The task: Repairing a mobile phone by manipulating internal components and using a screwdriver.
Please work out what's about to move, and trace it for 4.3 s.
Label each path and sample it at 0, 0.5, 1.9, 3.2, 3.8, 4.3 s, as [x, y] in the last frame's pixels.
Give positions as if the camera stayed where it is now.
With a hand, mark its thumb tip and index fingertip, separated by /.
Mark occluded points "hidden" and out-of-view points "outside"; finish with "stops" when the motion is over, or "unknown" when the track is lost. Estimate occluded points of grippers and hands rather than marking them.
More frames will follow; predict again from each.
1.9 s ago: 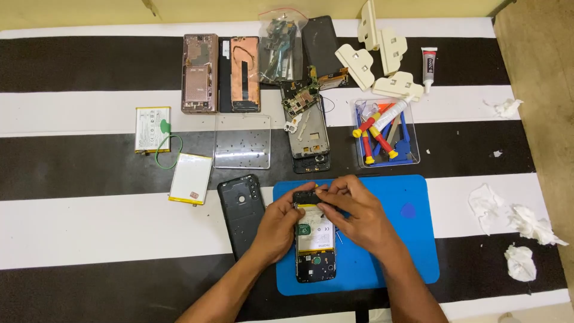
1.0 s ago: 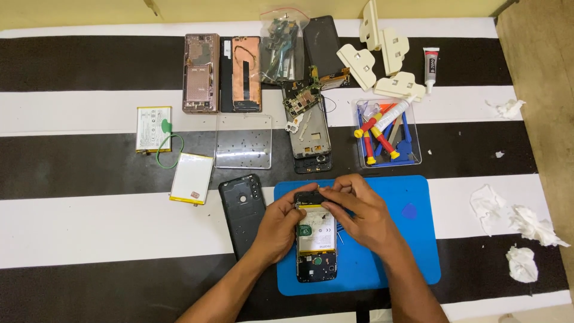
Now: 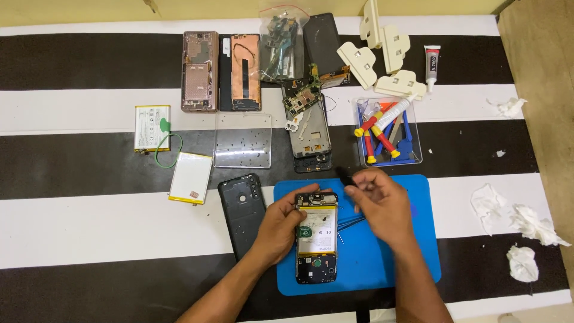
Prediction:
small black plastic speaker cover: [346, 178] [350, 189] [324, 197] [319, 199] stops
right hand: [349, 190]/[353, 182] [356, 189]/[356, 187] [342, 196]/[349, 196] [335, 198]/[337, 194] [334, 196]/[334, 194] [330, 198]/[330, 197]

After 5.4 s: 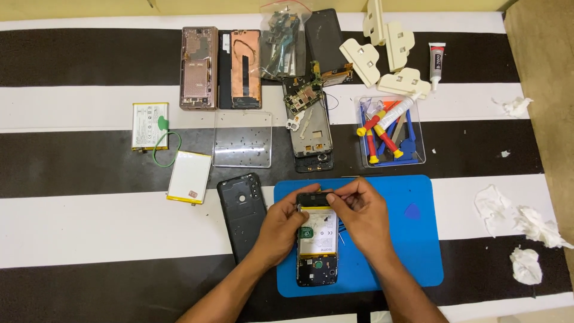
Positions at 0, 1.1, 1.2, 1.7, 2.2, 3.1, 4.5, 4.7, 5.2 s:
opened phone with exposed white battery: [317, 239] [316, 239] [316, 239] [316, 240] [316, 239] [315, 238] [296, 227] [281, 224] [298, 233]
small black plastic speaker cover: [317, 199] [316, 198] [316, 199] [319, 201] [355, 208] [350, 227] [379, 184] [379, 178] [420, 167]
left hand: [306, 216]/[317, 187] [302, 203]/[314, 187] [302, 202]/[314, 187] [304, 202]/[315, 187] [295, 195]/[315, 184] [297, 220]/[313, 186] [278, 193]/[292, 174] [263, 185]/[278, 166] [281, 185]/[303, 174]
right hand: [327, 197]/[333, 195] [342, 200]/[333, 192] [344, 198]/[336, 190] [340, 203]/[336, 196] [359, 185]/[361, 172] [362, 222]/[341, 212] [383, 182]/[385, 161] [385, 177]/[391, 160] [429, 168]/[437, 159]

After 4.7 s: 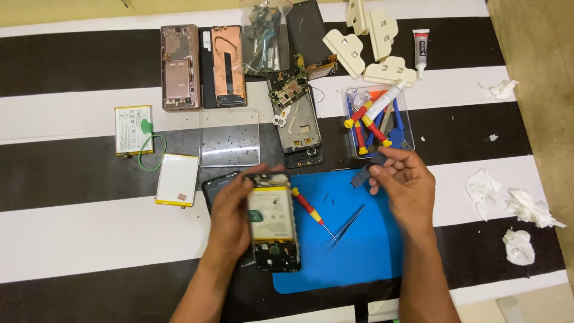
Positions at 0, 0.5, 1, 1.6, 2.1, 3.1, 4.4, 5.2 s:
opened phone with exposed white battery: [272, 222] [290, 229] [304, 238] [303, 237] [302, 237] [302, 236] [306, 247] [306, 249]
small black plastic speaker cover: [369, 170] [408, 156] [324, 181] [311, 194] [307, 195] [305, 196] [310, 226] [309, 233]
left hand: [251, 183]/[266, 163] [270, 183]/[292, 170] [287, 194]/[303, 184] [280, 189]/[304, 187] [277, 188]/[301, 185] [278, 190]/[304, 184] [298, 235]/[316, 213] [299, 241]/[317, 218]
right hand: [374, 168]/[379, 150] [417, 156]/[425, 147] [337, 187]/[344, 175] [324, 201]/[332, 191] [321, 202]/[331, 193] [314, 206]/[325, 197] [323, 235]/[339, 226] [324, 242]/[335, 232]

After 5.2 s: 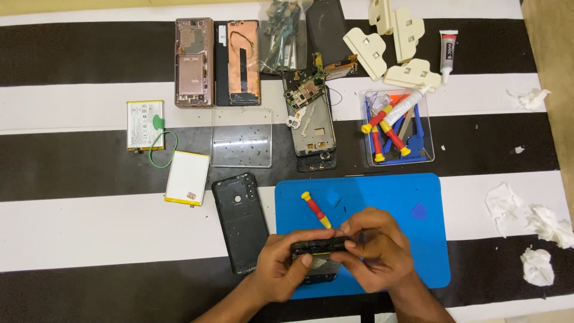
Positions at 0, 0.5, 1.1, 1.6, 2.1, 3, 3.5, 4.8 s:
opened phone with exposed white battery: [317, 263] [316, 260] [313, 251] [283, 220] [286, 220] [310, 245] [311, 245] [311, 251]
small black plastic speaker cover: [321, 246] [321, 240] [321, 224] [322, 215] [315, 218] [327, 201] [328, 199] [343, 191]
left hand: [311, 255]/[329, 231] [308, 251]/[326, 224] [301, 229]/[316, 208] [255, 192]/[260, 165] [258, 195]/[264, 166] [287, 210]/[306, 187] [289, 215]/[297, 200] [290, 215]/[304, 203]
right hand: [335, 255]/[348, 247] [332, 248]/[348, 244] [344, 228]/[352, 224] [340, 209]/[341, 202] [333, 215]/[326, 205] [344, 216]/[339, 203] [348, 214]/[341, 208] [345, 207]/[338, 184]

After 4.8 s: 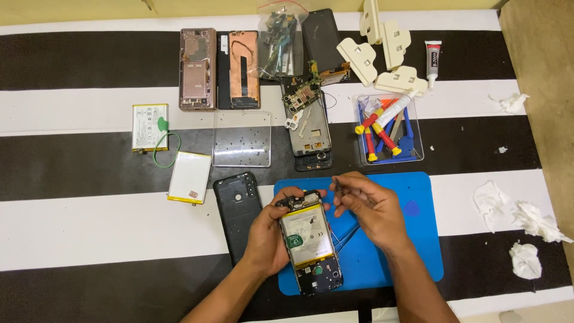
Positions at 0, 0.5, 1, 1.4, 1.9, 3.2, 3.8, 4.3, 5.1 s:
opened phone with exposed white battery: [309, 241] [309, 248] [310, 247] [309, 246] [309, 247] [313, 257] [306, 259] stops
small black plastic speaker cover: [339, 185] [343, 188] [305, 207] [303, 205] [302, 205] [306, 205] [302, 207] [302, 206] [298, 210]
left hand: [289, 208]/[302, 196] [282, 200]/[306, 201] [284, 199]/[307, 198] [282, 199]/[309, 188] [284, 199]/[310, 189] [286, 194]/[314, 192] [278, 192]/[315, 197] [279, 194]/[313, 195] [279, 194]/[313, 191]
right hand: [341, 200]/[334, 179] [343, 200]/[336, 182] [326, 211]/[318, 195] [325, 211]/[315, 194] [322, 213]/[313, 196] [324, 206]/[314, 202] [322, 209]/[314, 201] [322, 209]/[313, 201] [319, 216]/[312, 210]

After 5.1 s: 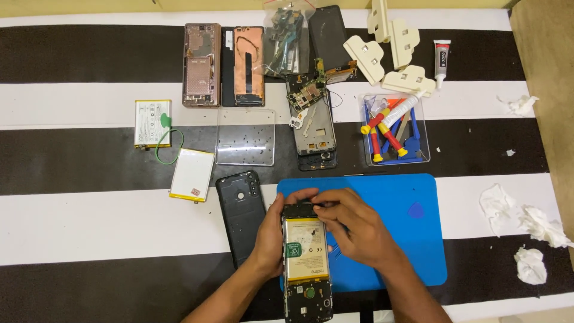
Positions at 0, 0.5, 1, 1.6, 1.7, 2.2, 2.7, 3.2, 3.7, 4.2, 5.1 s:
opened phone with exposed white battery: [306, 259] [305, 258] [306, 253] [305, 252] [305, 252] [308, 254] [306, 258] [308, 251] stops
small black plastic speaker cover: [301, 211] [305, 215] [305, 217] [303, 219] [304, 220] [308, 223] [307, 232] [309, 226] [307, 225] [306, 227] [305, 215]
left hand: [282, 194]/[316, 192] [285, 195]/[320, 197] [281, 198]/[321, 198] [282, 206]/[319, 203] [283, 207]/[320, 203] [287, 212]/[317, 193] [279, 227]/[316, 204] [307, 234]/[313, 215] [302, 233]/[303, 219] [305, 233]/[301, 219] [285, 221]/[309, 208]
right hand: [323, 217]/[316, 211] [327, 220]/[322, 215] [330, 223]/[321, 215] [332, 228]/[316, 216] [321, 228]/[318, 217] [311, 229]/[314, 217] [321, 232]/[315, 216] [325, 226]/[319, 213] [325, 232]/[313, 203] [325, 232]/[319, 218] [324, 216]/[324, 208]

